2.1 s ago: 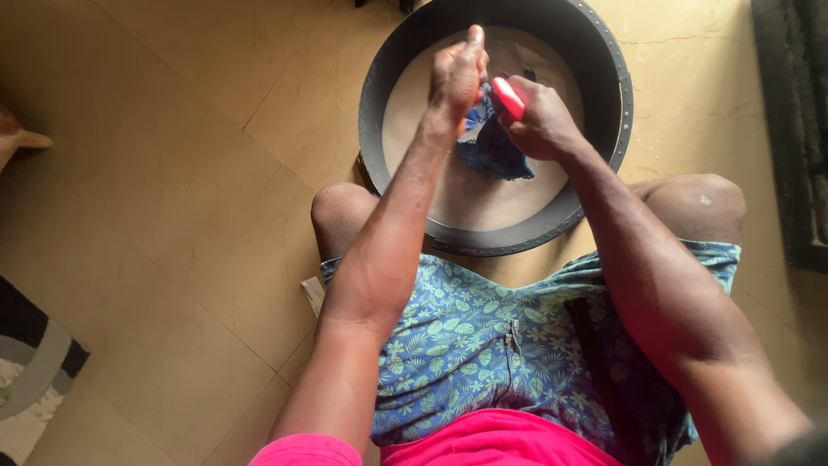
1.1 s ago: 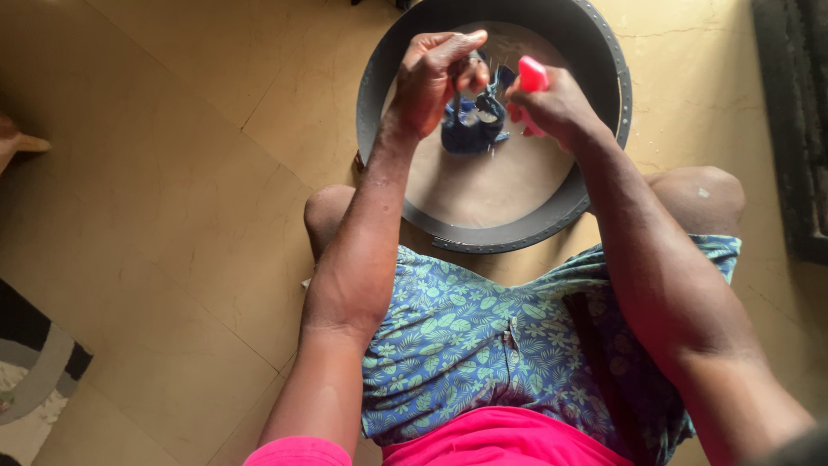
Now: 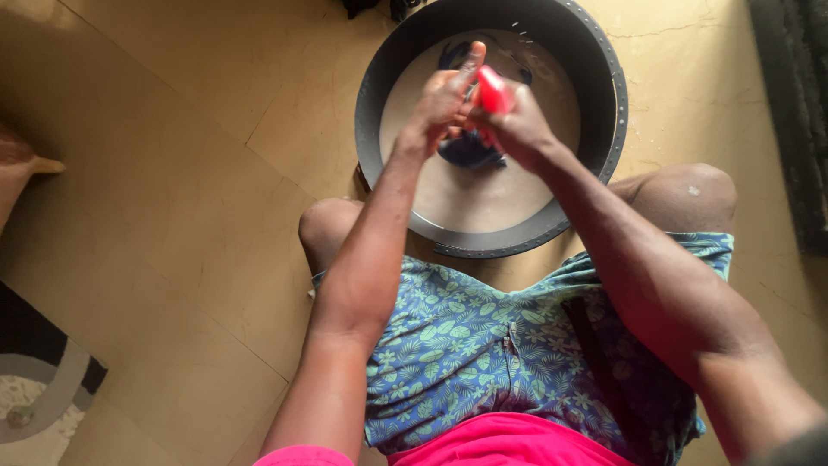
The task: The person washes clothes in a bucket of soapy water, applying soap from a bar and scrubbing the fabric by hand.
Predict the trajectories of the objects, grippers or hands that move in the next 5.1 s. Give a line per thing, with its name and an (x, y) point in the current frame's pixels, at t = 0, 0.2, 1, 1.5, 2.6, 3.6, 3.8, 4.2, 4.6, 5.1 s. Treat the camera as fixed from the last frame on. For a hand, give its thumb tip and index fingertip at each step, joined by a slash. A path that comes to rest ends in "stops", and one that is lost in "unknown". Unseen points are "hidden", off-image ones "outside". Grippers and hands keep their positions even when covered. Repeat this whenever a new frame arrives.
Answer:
pink soap bar: (493, 92) (472, 124) (514, 97) (487, 104) (494, 80) (620, 167) (612, 168) (621, 154) stops
light blue garment: (468, 145) (460, 161) (484, 130) (471, 157) (483, 142) (464, 116) (475, 110) (467, 101) (425, 157) (454, 142)
left hand: (469, 61)/(458, 100) (481, 63)/(489, 85) (458, 24)/(457, 66) (460, 65)/(480, 88) (472, 75)/(488, 76) (429, 60)/(421, 87) (440, 54)/(430, 85) (416, 34)/(415, 72) (434, 77)/(466, 121) (458, 123)/(477, 141)
right hand: (467, 114)/(471, 108) (452, 150)/(456, 135) (488, 78)/(491, 97) (461, 112)/(475, 108) (473, 80)/(477, 72) (611, 164)/(612, 161) (607, 162)/(606, 163) (686, 71)/(684, 73) (473, 111)/(468, 144) (461, 100)/(468, 127)

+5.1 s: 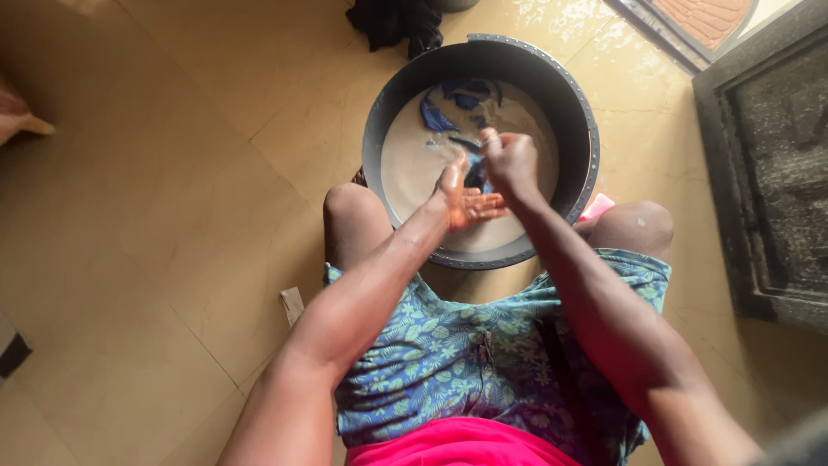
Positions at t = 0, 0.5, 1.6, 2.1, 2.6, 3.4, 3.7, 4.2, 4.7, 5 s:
light blue garment: (475, 166) (503, 163) (473, 142) (481, 147) (495, 147) (465, 133) (465, 132) (472, 132) (486, 128) (488, 127)
left hand: (476, 156)/(490, 172) (468, 130)/(483, 141) (462, 132)/(484, 139) (461, 141)/(478, 149) (466, 138)/(479, 145) (448, 125)/(458, 123) (445, 124)/(453, 123) (441, 114)/(448, 117) (458, 112)/(484, 132) (462, 118)/(468, 133)
right hand: (486, 132)/(487, 156) (455, 171)/(463, 172) (466, 154)/(468, 157) (493, 130)/(487, 148) (466, 167)/(477, 154) (532, 112)/(526, 127) (468, 150)/(483, 149) (497, 121)/(496, 126) (488, 131)/(491, 145) (480, 136)/(482, 138)

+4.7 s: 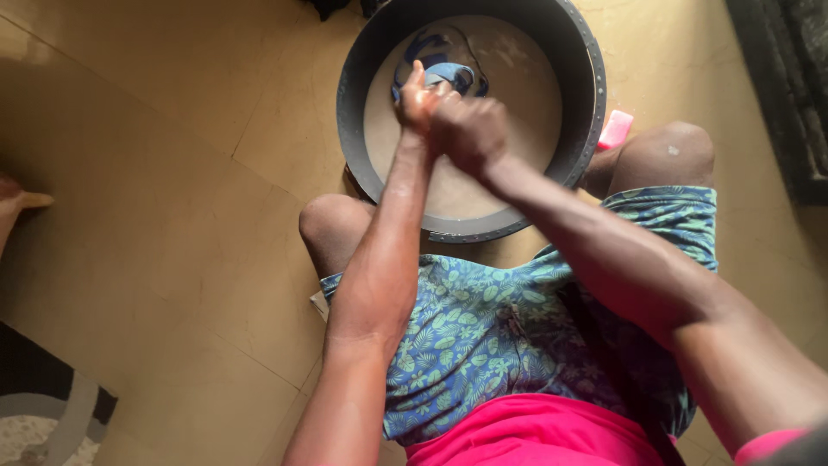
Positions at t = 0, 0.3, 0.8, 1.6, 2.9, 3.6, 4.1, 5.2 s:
light blue garment: (448, 79) (450, 77) (433, 95) (438, 84) (438, 92) (462, 95) (462, 93) (467, 121)
left hand: (413, 64)/(449, 81) (419, 70)/(429, 88) (388, 37)/(423, 23) (419, 70)/(422, 83) (421, 76)/(439, 86) (456, 87)/(466, 96) (480, 87)/(482, 89) (457, 95)/(466, 103)
right hand: (449, 85)/(457, 102) (439, 96)/(442, 97) (434, 101)/(458, 84) (452, 73)/(449, 83) (430, 124)/(437, 129) (471, 72)/(484, 88) (489, 56)/(485, 64) (474, 68)/(468, 82)

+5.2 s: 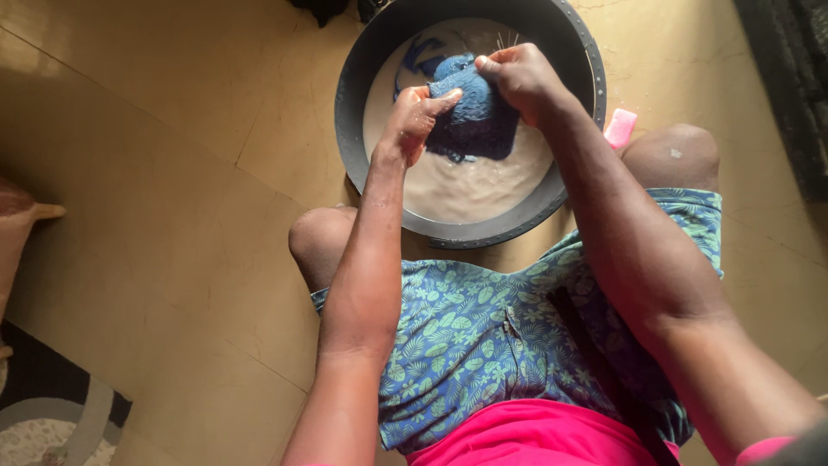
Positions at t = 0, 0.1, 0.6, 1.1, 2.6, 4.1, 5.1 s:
light blue garment: (471, 114) (467, 115) (473, 91) (486, 101) (454, 102) (518, 105) (453, 127)
left hand: (460, 89)/(469, 96) (455, 83)/(462, 93) (439, 87)/(452, 91) (477, 79)/(489, 80) (453, 60)/(450, 84) (443, 60)/(465, 71) (393, 64)/(397, 73)
right hand: (477, 59)/(471, 73) (471, 75)/(473, 78) (461, 101)/(459, 110) (509, 32)/(493, 46) (460, 42)/(469, 62) (447, 94)/(455, 112) (437, 101)/(446, 88)

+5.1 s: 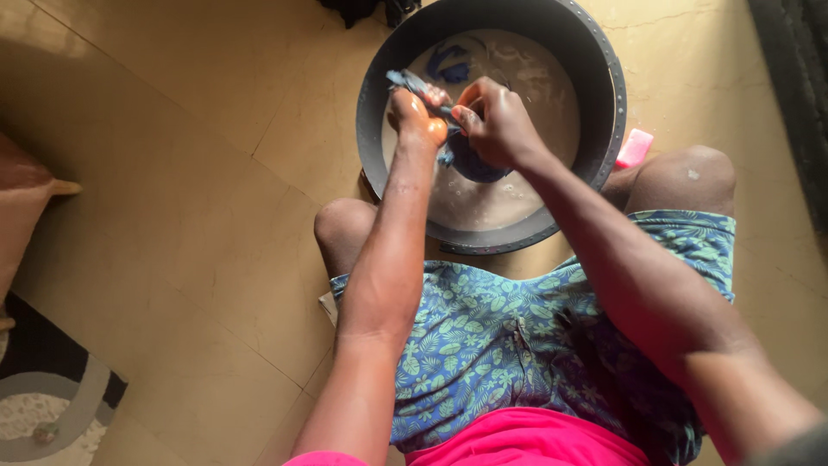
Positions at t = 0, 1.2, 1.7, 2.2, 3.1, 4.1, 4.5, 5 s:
light blue garment: (463, 140) (482, 143) (484, 153) (522, 133) (466, 134) (498, 111) (478, 113) (477, 110)
left hand: (412, 75)/(415, 83) (427, 61)/(457, 80) (459, 68)/(464, 92) (460, 64)/(463, 91) (399, 55)/(403, 69) (483, 105)/(496, 121) (472, 98)/(487, 107) (476, 105)/(484, 111)
right hand: (455, 111)/(464, 101) (468, 92)/(476, 112) (474, 90)/(478, 88) (481, 103)/(486, 107) (480, 173)/(475, 170) (448, 175)/(459, 183) (481, 127)/(481, 144) (451, 128)/(458, 141)

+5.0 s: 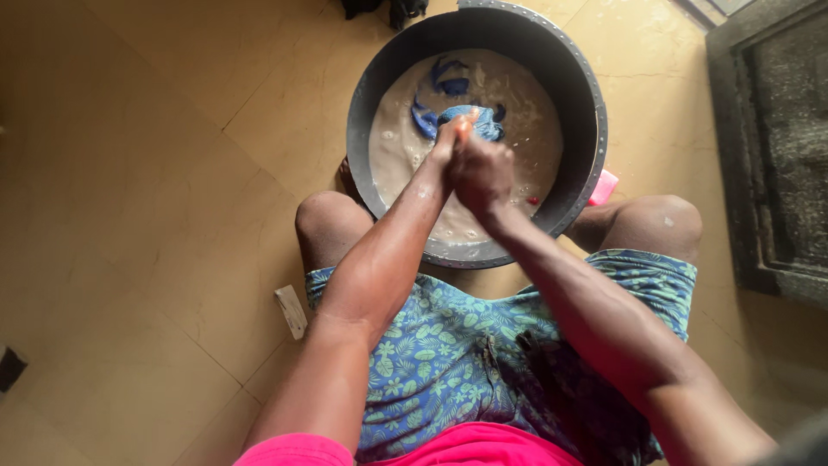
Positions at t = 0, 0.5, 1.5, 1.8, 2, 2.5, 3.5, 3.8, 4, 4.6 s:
light blue garment: (476, 122) (452, 111) (454, 104) (460, 102) (459, 102) (453, 111) (471, 121) (460, 108) (448, 108) (489, 108)
left hand: (477, 116)/(483, 123) (475, 109)/(482, 115) (466, 101)/(469, 111) (471, 82)/(474, 90) (473, 91)/(479, 102) (465, 95)/(469, 105) (470, 93)/(478, 111) (484, 99)/(487, 116) (482, 95)/(483, 114) (506, 96)/(514, 117)
right hand: (462, 124)/(464, 140) (472, 105)/(473, 130) (470, 116)/(471, 127) (487, 99)/(474, 121) (474, 101)/(473, 113) (475, 114)/(467, 128) (498, 99)/(490, 134) (498, 95)/(490, 130) (485, 109)/(479, 136) (524, 89)/(529, 84)

